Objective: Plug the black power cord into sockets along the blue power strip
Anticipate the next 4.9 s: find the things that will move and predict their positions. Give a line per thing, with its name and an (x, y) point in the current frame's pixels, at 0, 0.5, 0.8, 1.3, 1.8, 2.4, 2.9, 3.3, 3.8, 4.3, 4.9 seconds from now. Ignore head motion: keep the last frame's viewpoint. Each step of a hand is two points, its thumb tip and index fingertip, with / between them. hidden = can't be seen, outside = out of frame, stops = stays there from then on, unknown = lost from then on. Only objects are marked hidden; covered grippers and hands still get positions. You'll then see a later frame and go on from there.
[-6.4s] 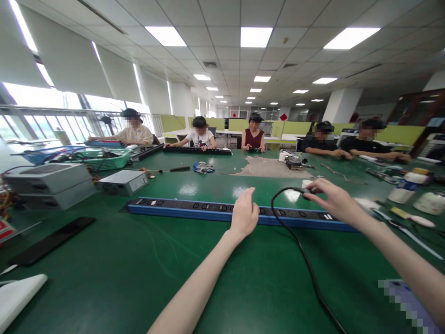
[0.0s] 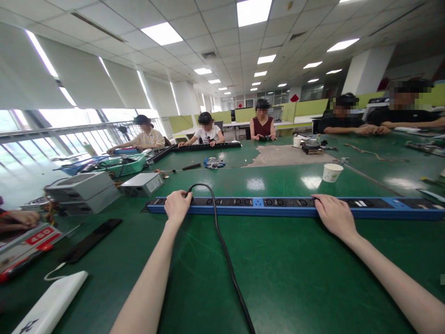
black power cord: (220, 238) (223, 241) (222, 240) (222, 238) (231, 240) (229, 238) (229, 237) (229, 239) (229, 239) (230, 234) (254, 243)
left hand: (191, 193)/(188, 194) (195, 193)/(191, 194) (194, 194)/(190, 195) (190, 187)/(188, 188) (200, 192)/(197, 194) (200, 191)/(196, 193) (200, 191)/(197, 193) (201, 193)/(197, 196) (202, 194)/(197, 196) (200, 180)/(197, 179) (217, 194)/(224, 191)

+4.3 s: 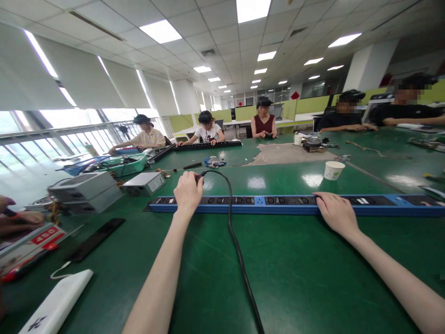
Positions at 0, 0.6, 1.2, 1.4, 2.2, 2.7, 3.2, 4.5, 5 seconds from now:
black power cord: (232, 232) (256, 240) (249, 255) (247, 257) (241, 261) (241, 266) (241, 266) (266, 274) (266, 265)
left hand: (201, 179)/(199, 178) (218, 193)/(225, 189) (224, 200)/(229, 196) (222, 199)/(229, 196) (226, 200)/(232, 197) (225, 206)/(233, 204) (233, 197)/(227, 196) (267, 199)/(263, 193) (261, 189)/(256, 184)

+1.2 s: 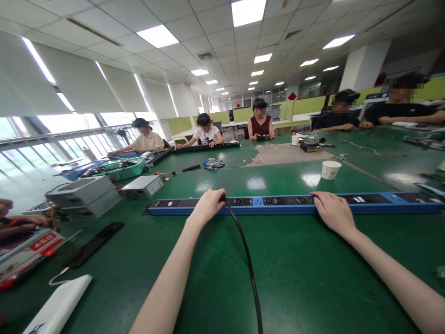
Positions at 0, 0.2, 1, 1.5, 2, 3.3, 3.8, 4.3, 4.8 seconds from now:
black power cord: (248, 256) (246, 258) (240, 262) (241, 267) (240, 267) (265, 275) (265, 266) (279, 268) (306, 265)
left hand: (222, 202)/(227, 198) (221, 200)/(228, 198) (225, 202)/(231, 198) (224, 207)/(232, 205) (231, 199)/(225, 198) (264, 200)/(261, 194) (259, 190)/(254, 185) (290, 202)/(289, 193) (277, 202)/(275, 197)
right hand: (318, 199)/(312, 195) (318, 199)/(312, 195) (319, 199)/(313, 195) (318, 199)/(313, 195) (319, 199)/(314, 195) (321, 200)/(314, 195) (320, 200)/(314, 196) (306, 184)/(300, 179) (303, 196)/(302, 194)

